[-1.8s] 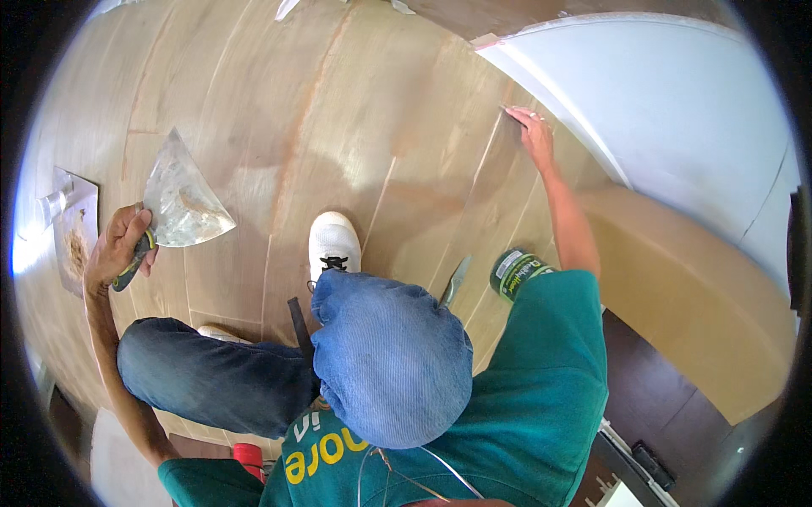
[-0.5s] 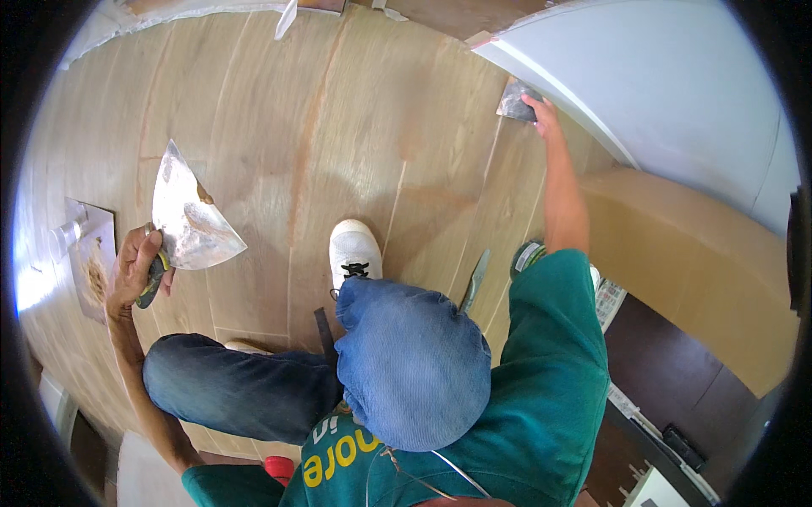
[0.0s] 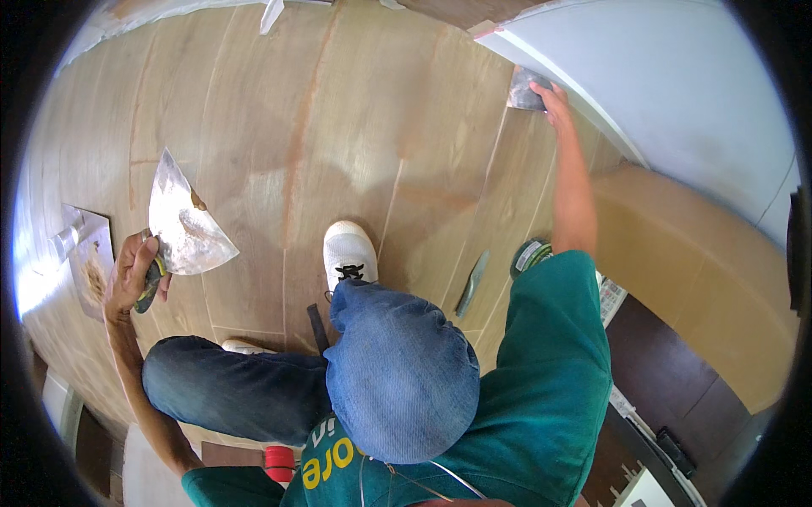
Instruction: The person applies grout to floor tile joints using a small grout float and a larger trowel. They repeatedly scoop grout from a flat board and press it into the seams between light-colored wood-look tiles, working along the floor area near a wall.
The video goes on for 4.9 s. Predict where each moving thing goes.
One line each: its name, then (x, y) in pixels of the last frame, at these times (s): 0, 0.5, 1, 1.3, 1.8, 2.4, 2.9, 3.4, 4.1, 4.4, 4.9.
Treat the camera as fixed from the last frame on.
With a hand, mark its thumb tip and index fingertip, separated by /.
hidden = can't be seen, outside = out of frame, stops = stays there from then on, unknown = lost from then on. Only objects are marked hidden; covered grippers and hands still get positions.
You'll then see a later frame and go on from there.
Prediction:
wide putty knife with black and yellow handle: (175, 238) (186, 236) (204, 237) (206, 236) (196, 219) (192, 225) (195, 224) (193, 226) (193, 225) (184, 230) (191, 230)
small dark grout scraper: (529, 90) (468, 102) (290, 184) (297, 155) (317, 213) (537, 84) (528, 95) (524, 106) (520, 106) (527, 121) (467, 166)
left hand: (149, 237)/(164, 262) (158, 231)/(165, 258) (175, 234)/(181, 266) (185, 233)/(188, 261) (178, 220)/(176, 248) (168, 222)/(169, 249) (171, 220)/(170, 246) (168, 223)/(168, 250) (167, 222)/(168, 247) (160, 222)/(162, 249) (165, 221)/(167, 240)
right hand: (527, 83)/(535, 78) (478, 94)/(472, 84) (283, 163)/(272, 154) (314, 162)/(286, 156) (349, 206)/(324, 215) (538, 86)/(535, 75) (537, 101)/(531, 89) (535, 117)/(525, 104) (533, 114)/(522, 104) (532, 133)/(525, 124) (477, 178)/(475, 165)

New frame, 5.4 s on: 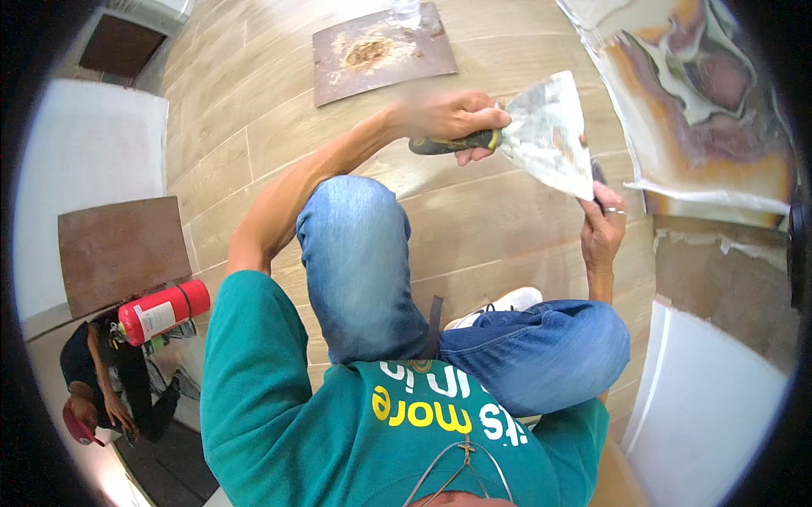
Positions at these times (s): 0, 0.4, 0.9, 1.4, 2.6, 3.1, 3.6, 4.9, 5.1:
wide putty knife with black and yellow handle: (527, 132) (357, 102) (320, 89) (326, 93) (331, 90) (333, 90) (334, 89) (402, 120) (415, 143)
small dark grout scraper: (598, 177) (540, 102) (387, 48) (377, 49) (390, 41) (404, 50) (389, 48) (492, 141) (550, 189)
left hand: (513, 120)/(483, 151) (350, 111)/(358, 126) (330, 92)/(334, 98) (336, 94)/(341, 100) (335, 94)/(344, 103) (337, 94)/(345, 102) (329, 93)/(345, 102) (381, 102)/(370, 128) (399, 123)/(389, 151)
right hand: (588, 199)/(583, 183) (542, 98)/(542, 95) (390, 44)/(392, 37) (367, 49)/(378, 45) (390, 36)/(389, 32) (397, 46)/(396, 41) (377, 44)/(386, 42) (482, 123)/(481, 120) (560, 180)/(571, 162)

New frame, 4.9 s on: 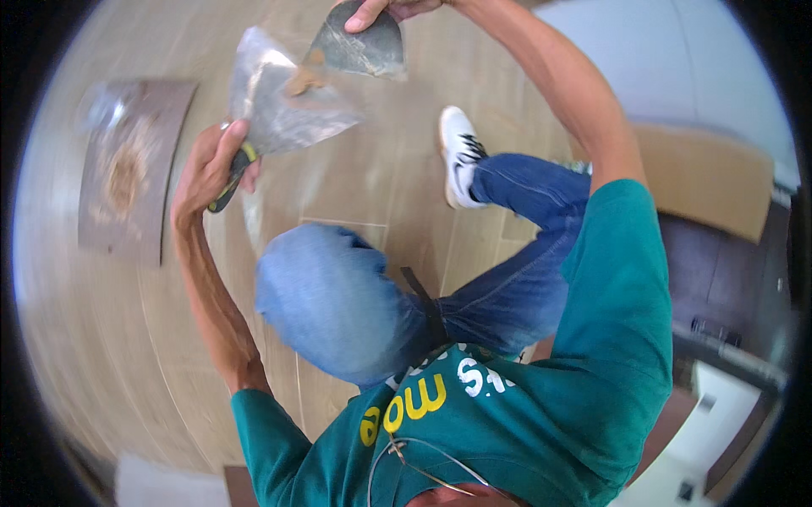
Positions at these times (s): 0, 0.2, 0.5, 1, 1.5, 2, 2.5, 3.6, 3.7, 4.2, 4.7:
wide putty knife with black and yellow handle: (270, 114) (313, 109) (385, 75) (428, 88) (505, 92) (516, 106) (504, 108) (479, 105) stops
small dark grout scraper: (362, 42) (457, 25) (478, 44) (494, 164) (537, 176) (561, 107) (537, 105) (513, 122) stops
left hand: (236, 124)/(248, 161) (283, 112)/(295, 148) (349, 73)/(351, 112) (428, 70)/(405, 100) (508, 79)/(488, 95) (520, 97)/(495, 116) (508, 95)/(486, 113) (481, 92)/(457, 107) stops
right hand: (345, 34)/(324, 42) (465, 12)/outside (532, 67)/(512, 55) (509, 161)/(501, 158) (544, 179)/(542, 172) (566, 115)/(563, 115) (548, 108)/(538, 104) (520, 125)/(510, 119) stops

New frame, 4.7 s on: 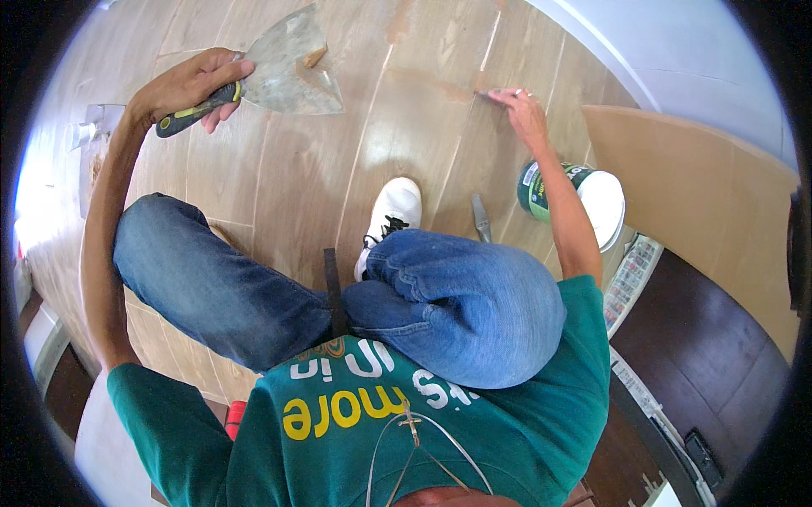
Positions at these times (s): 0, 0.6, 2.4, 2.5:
wide putty knife with black and yellow handle: (275, 76) (291, 62) (325, 93) (327, 92)
small dark grout scraper: (490, 98) (483, 106) (437, 110) (438, 105)
left hand: (253, 63)/(232, 94) (268, 49)/(249, 86) (311, 76)/(280, 105) (313, 75)/(283, 104)
right hand: (509, 103)/(491, 93) (502, 122)/(476, 111) (454, 124)/(416, 120) (459, 119)/(421, 113)

